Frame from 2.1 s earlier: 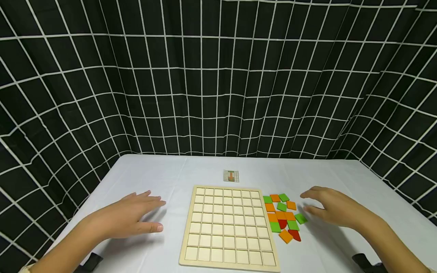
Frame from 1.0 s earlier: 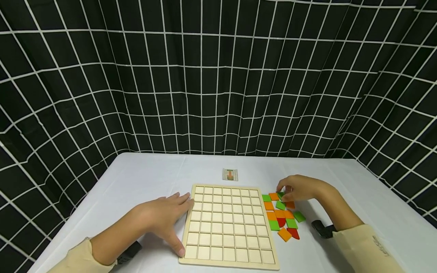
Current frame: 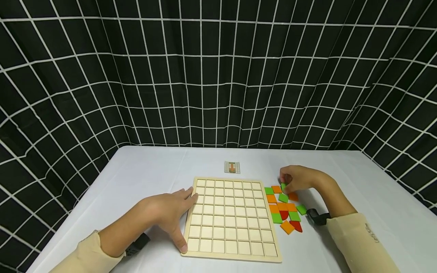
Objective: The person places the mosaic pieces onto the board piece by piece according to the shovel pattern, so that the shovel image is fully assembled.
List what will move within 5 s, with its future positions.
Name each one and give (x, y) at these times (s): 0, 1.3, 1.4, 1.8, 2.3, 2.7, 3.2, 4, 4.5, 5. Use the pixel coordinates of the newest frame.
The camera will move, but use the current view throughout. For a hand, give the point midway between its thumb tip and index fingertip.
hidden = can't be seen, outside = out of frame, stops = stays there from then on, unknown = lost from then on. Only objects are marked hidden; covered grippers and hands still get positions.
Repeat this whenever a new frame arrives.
green square tile: (283, 187) (272, 182) (270, 181) (262, 179) (249, 178) (241, 179) (232, 182) (224, 181) (219, 183) (219, 185)
right hand: (288, 190) (278, 179) (276, 179) (268, 176) (255, 175) (248, 177) (238, 179) (231, 179) (227, 180) (226, 183)

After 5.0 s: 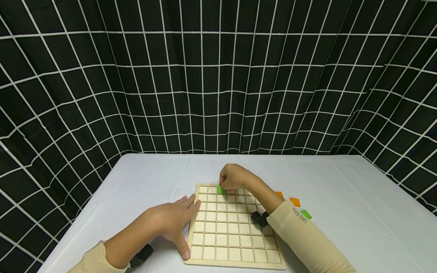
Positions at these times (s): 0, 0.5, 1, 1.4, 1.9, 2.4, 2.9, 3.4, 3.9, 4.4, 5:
green square tile: (271, 197) (271, 197) (271, 197) (271, 197) (271, 197) (269, 196) (270, 192) (261, 187) (253, 188) (249, 189) (240, 190)
right hand: (228, 188) (230, 190) (236, 192) (265, 195) (276, 200) (276, 199) (274, 191) (265, 184) (258, 185) (254, 186) (246, 188)

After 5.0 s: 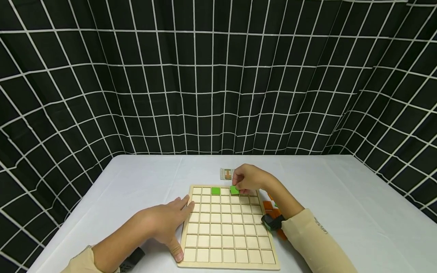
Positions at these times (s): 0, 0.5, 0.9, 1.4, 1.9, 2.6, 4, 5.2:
green square tile: (234, 190) (229, 190) (225, 191) stops
green square tile: (279, 203) (279, 203) (279, 203) (279, 203) (279, 203) (279, 203) (277, 188) (270, 185)
right hand: (240, 188) (235, 187) (233, 190) (232, 191) (231, 193) (250, 190) (283, 192) (275, 184)

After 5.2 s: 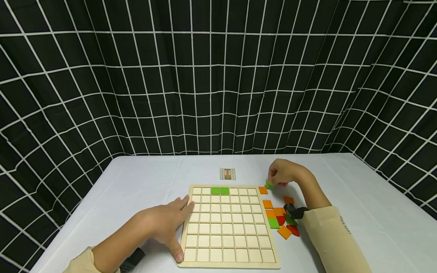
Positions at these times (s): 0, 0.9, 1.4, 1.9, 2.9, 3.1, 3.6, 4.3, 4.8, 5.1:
green square tile: (269, 184) (252, 182) (243, 186) (238, 188) (233, 190) stops
right hand: (274, 183) (258, 180) (250, 184) (245, 186) (241, 187) (241, 189) (240, 190) (257, 195) (271, 193) (270, 193)

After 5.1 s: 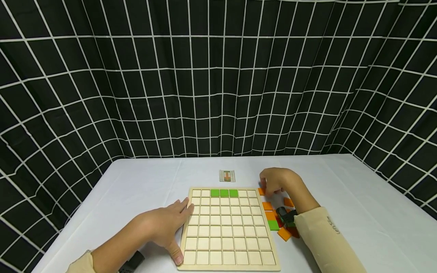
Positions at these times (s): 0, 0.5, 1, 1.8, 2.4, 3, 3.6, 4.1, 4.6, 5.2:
orange square tile: (262, 192) (260, 190) (261, 190) (244, 194) (234, 195) (228, 197) (224, 197) (225, 201) stops
right hand: (270, 194) (267, 193) (266, 189) (250, 191) (239, 192) (234, 194) (231, 195) (231, 199) stops

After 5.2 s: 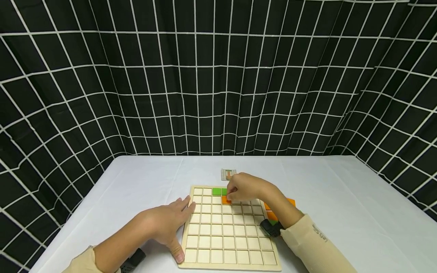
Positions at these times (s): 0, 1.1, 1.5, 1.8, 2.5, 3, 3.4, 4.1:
right hand: (234, 200) (264, 208) (270, 209) (271, 208) (275, 205) (274, 205) (273, 211) (272, 208)

